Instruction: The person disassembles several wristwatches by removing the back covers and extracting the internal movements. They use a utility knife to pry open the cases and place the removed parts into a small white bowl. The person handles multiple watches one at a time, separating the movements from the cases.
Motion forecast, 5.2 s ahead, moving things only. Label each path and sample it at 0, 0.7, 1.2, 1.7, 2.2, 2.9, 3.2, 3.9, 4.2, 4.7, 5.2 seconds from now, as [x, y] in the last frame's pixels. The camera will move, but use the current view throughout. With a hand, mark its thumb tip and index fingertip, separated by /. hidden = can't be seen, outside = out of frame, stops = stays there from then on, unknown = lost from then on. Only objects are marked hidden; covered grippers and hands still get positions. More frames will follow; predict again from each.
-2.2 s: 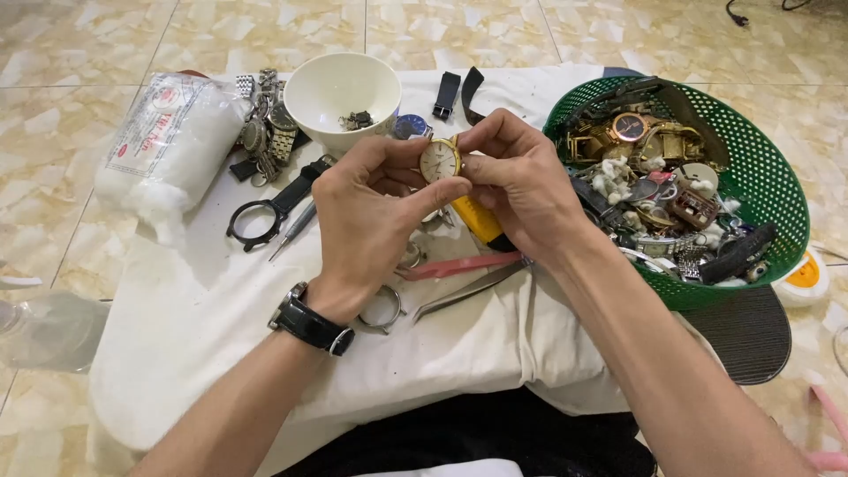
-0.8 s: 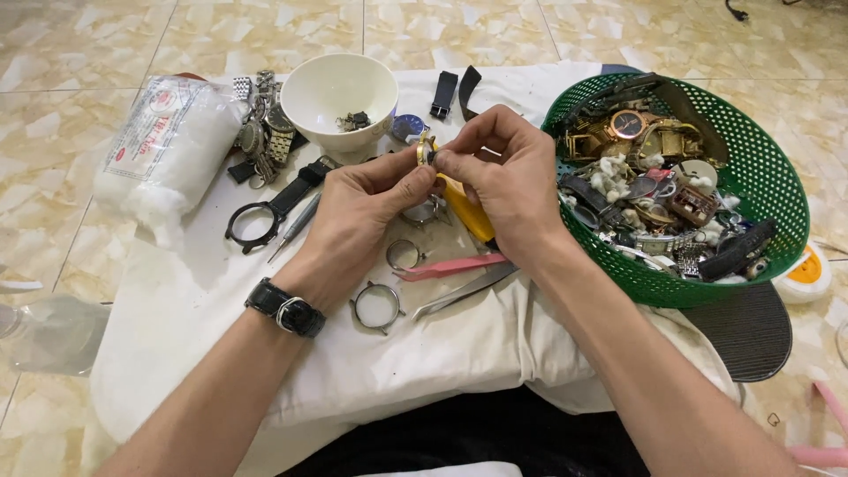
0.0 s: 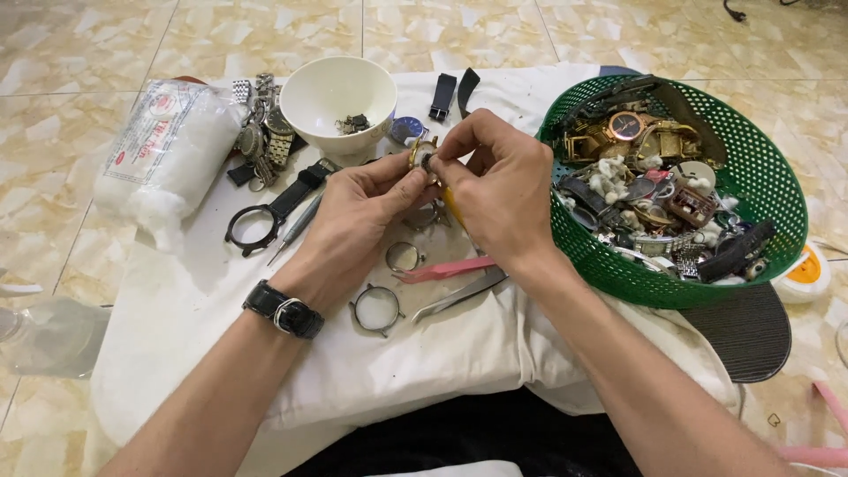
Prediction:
gold watch case with white dial: [421, 154] [421, 154] [421, 156] [425, 161] [428, 151] [433, 157] [436, 158] [426, 156] [425, 159] [433, 164] [434, 165]
left hand: [427, 173]/[431, 153] [424, 174]/[428, 149] [429, 176]/[430, 149] [430, 188]/[438, 161] [428, 184]/[420, 145] [443, 191]/[425, 145] [445, 192]/[426, 143] [442, 184]/[417, 143] [447, 187]/[416, 143] [450, 192]/[422, 147] [452, 191]/[423, 149]
right hand: [439, 167]/[439, 161] [441, 154]/[431, 150] [441, 150]/[434, 146] [438, 163]/[424, 138] [431, 156]/[420, 126] [446, 154]/[444, 159] [449, 154]/[441, 154] [456, 137]/[444, 157] stops

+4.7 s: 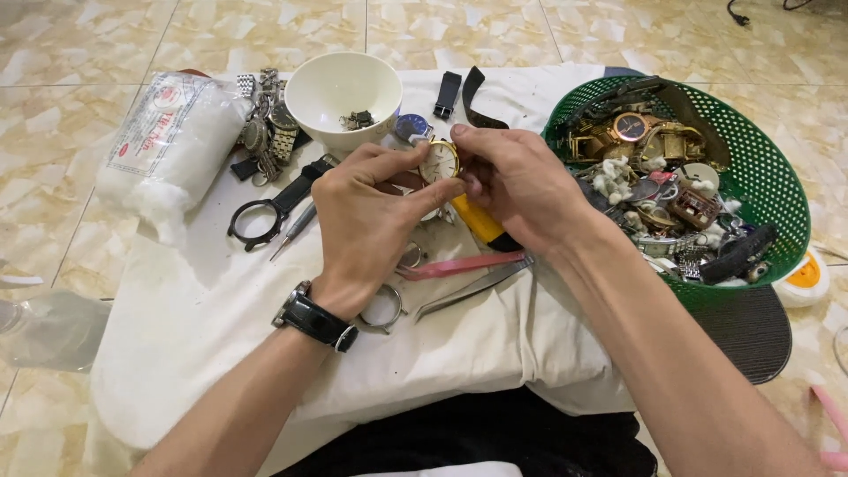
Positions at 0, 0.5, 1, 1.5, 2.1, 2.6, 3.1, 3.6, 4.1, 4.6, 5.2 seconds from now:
gold watch case with white dial: [440, 162] [441, 163] [440, 162] [432, 154] [421, 153] [414, 161] [412, 154] [413, 145] [414, 143] [417, 139] [423, 136]
left hand: [457, 190]/[430, 144] [459, 190]/[431, 147] [458, 189]/[431, 144] [441, 177]/[430, 148] [426, 170]/[429, 151] [418, 160]/[426, 152] [416, 155]/[425, 148] [414, 151]/[431, 142] [412, 154]/[430, 144] [415, 156]/[434, 137] [417, 162]/[433, 142]
right hand: [461, 131]/[456, 152] [460, 133]/[456, 153] [462, 130]/[457, 150] [440, 156]/[437, 158] [436, 156]/[431, 157] [449, 153]/[441, 152] [443, 162]/[425, 150] [435, 144]/[451, 130] [429, 145]/[447, 128] [433, 143]/[449, 125] [437, 139]/[453, 121]

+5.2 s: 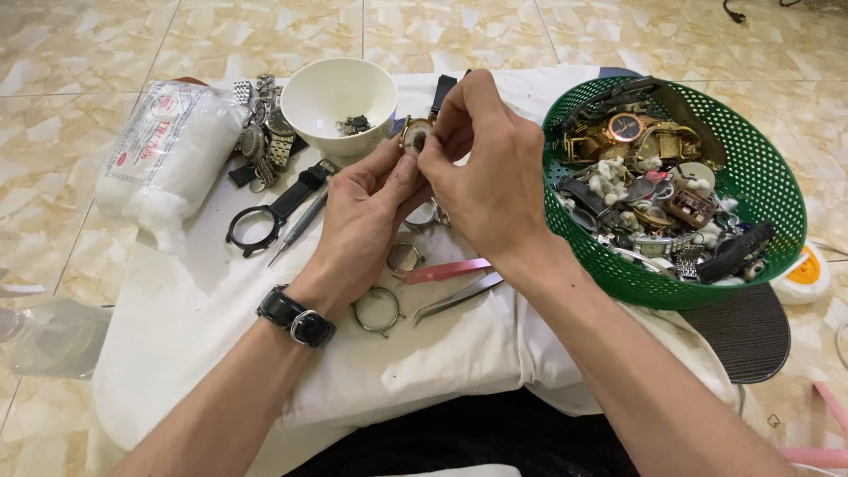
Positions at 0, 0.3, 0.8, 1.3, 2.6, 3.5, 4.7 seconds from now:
gold watch case with white dial: [417, 138] [419, 140] [413, 146] [398, 154] [426, 153] [430, 161] [432, 162]
left hand: [412, 164]/[428, 143] [413, 164]/[429, 136] [409, 159]/[424, 154] [394, 156]/[413, 150] [442, 177]/[415, 147] [445, 181]/[418, 151] [447, 184]/[419, 150]
right hand: [430, 141]/[445, 122] [427, 137]/[450, 124] [427, 151]/[441, 133] [408, 166]/[414, 148] [453, 164]/[468, 150] stops

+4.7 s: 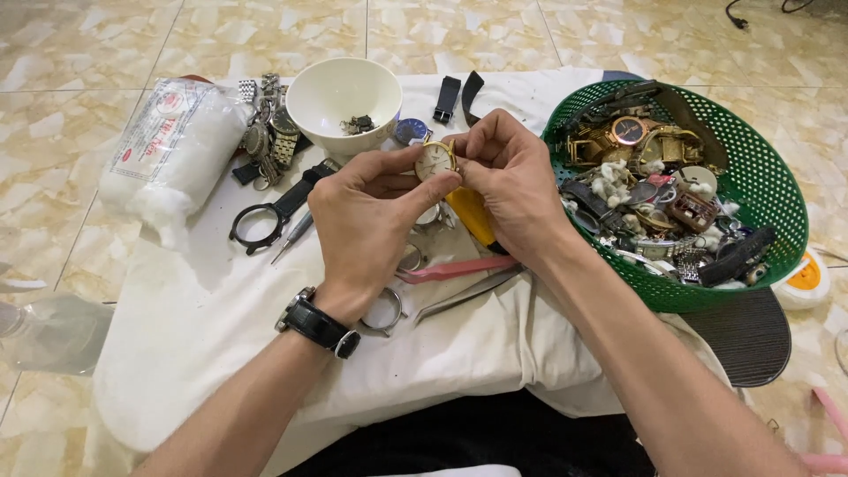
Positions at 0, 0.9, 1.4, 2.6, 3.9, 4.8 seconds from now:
gold watch case with white dial: [436, 163] [435, 163] [432, 146] [413, 171] [412, 174] [382, 171]
small dark metal cylinder: hidden hidden hidden [478, 152] [480, 180] [480, 180]
left hand: [451, 185]/[424, 151] [451, 184]/[426, 153] [440, 176]/[423, 132] [407, 161]/[420, 143] [410, 164]/[418, 150] [374, 155]/[396, 155]
right hand: [457, 167]/[470, 153] [459, 168]/[469, 153] [453, 154]/[474, 142] [494, 150]/[482, 137] [531, 239]/[530, 230] [336, 279]/[329, 281]

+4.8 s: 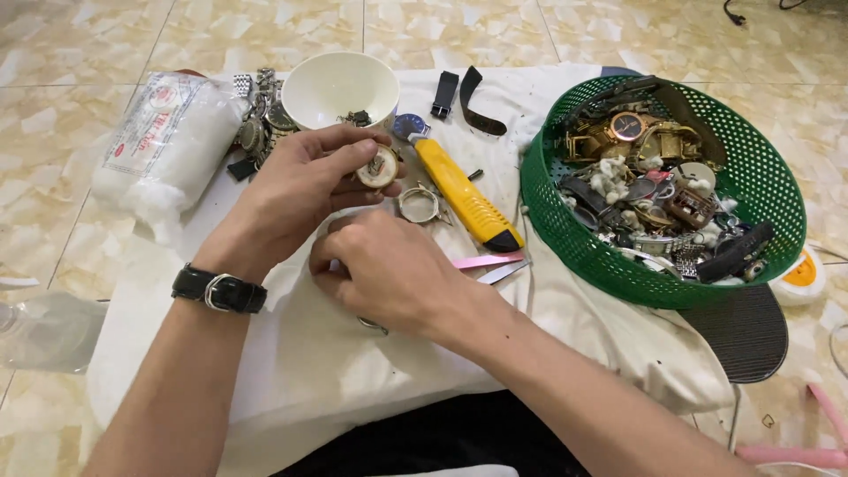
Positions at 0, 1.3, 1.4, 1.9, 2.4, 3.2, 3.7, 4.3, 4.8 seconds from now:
gold watch case with white dial: [378, 167] [395, 171] [391, 169] [386, 165] [390, 167] [416, 181] [377, 158] [333, 139] [331, 140]
yellow utility knife: [461, 193] [461, 193] [461, 193] [461, 193] [461, 193] [461, 193] [461, 193] [462, 164] [461, 148]
small round steel case back: hidden [403, 258] [402, 261] [402, 255] [408, 225] [420, 166] [408, 240] [382, 251] [382, 251]
left hand: [369, 151]/[392, 151] [390, 166]/[402, 144] [385, 161]/[400, 146] [368, 142]/[395, 141] [369, 143]/[399, 141] [392, 157]/[428, 147] [366, 146]/[379, 122] [317, 125]/[328, 103] [316, 125]/[327, 99]
right hand: [332, 276]/[326, 279] [417, 255]/[406, 250] [410, 266]/[396, 256] [404, 274]/[397, 250] [415, 228]/[398, 219] [437, 158]/[435, 130] [423, 229]/[410, 221] [468, 186]/[475, 149] [493, 154]/[480, 145]

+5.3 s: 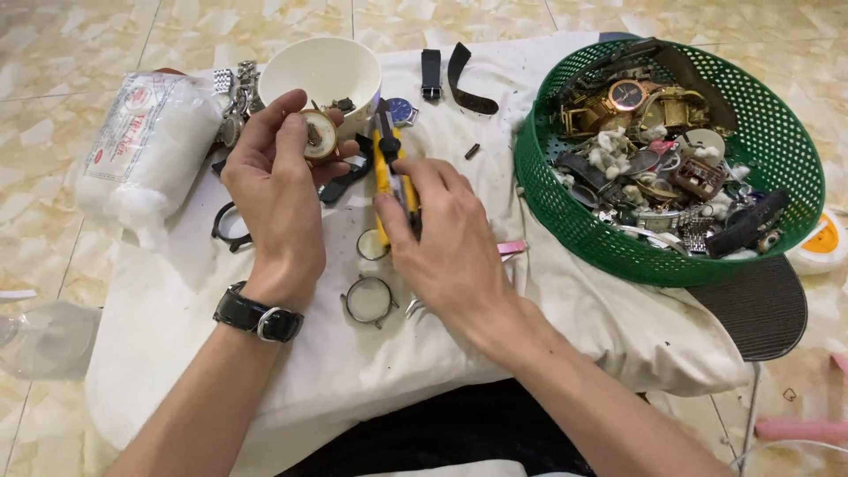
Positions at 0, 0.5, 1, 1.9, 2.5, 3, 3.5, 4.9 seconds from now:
gold watch case with white dial: [314, 135] [326, 141] [325, 139] [297, 143] [312, 146] [352, 157] [357, 159] [358, 161]
yellow utility knife: [391, 172] [390, 175] [387, 178] [445, 133] stops
empty grey watch case with glass: [368, 299] [368, 299] [368, 299] [363, 299] [351, 272] stops
left hand: [296, 120]/[303, 93] [310, 125]/[316, 98] [308, 124]/[315, 93] [280, 122]/[299, 102] [298, 127]/[311, 103] [343, 140]/[358, 118] [351, 140]/[363, 122] [354, 144]/[366, 126]
right hand: [386, 201]/[395, 168] [471, 193]/[463, 141] [337, 249]/[375, 153] [366, 280]/[360, 253] [413, 175]/[408, 180] [401, 149]/[390, 131] [461, 157]/[462, 164] [495, 128]/[543, 124]

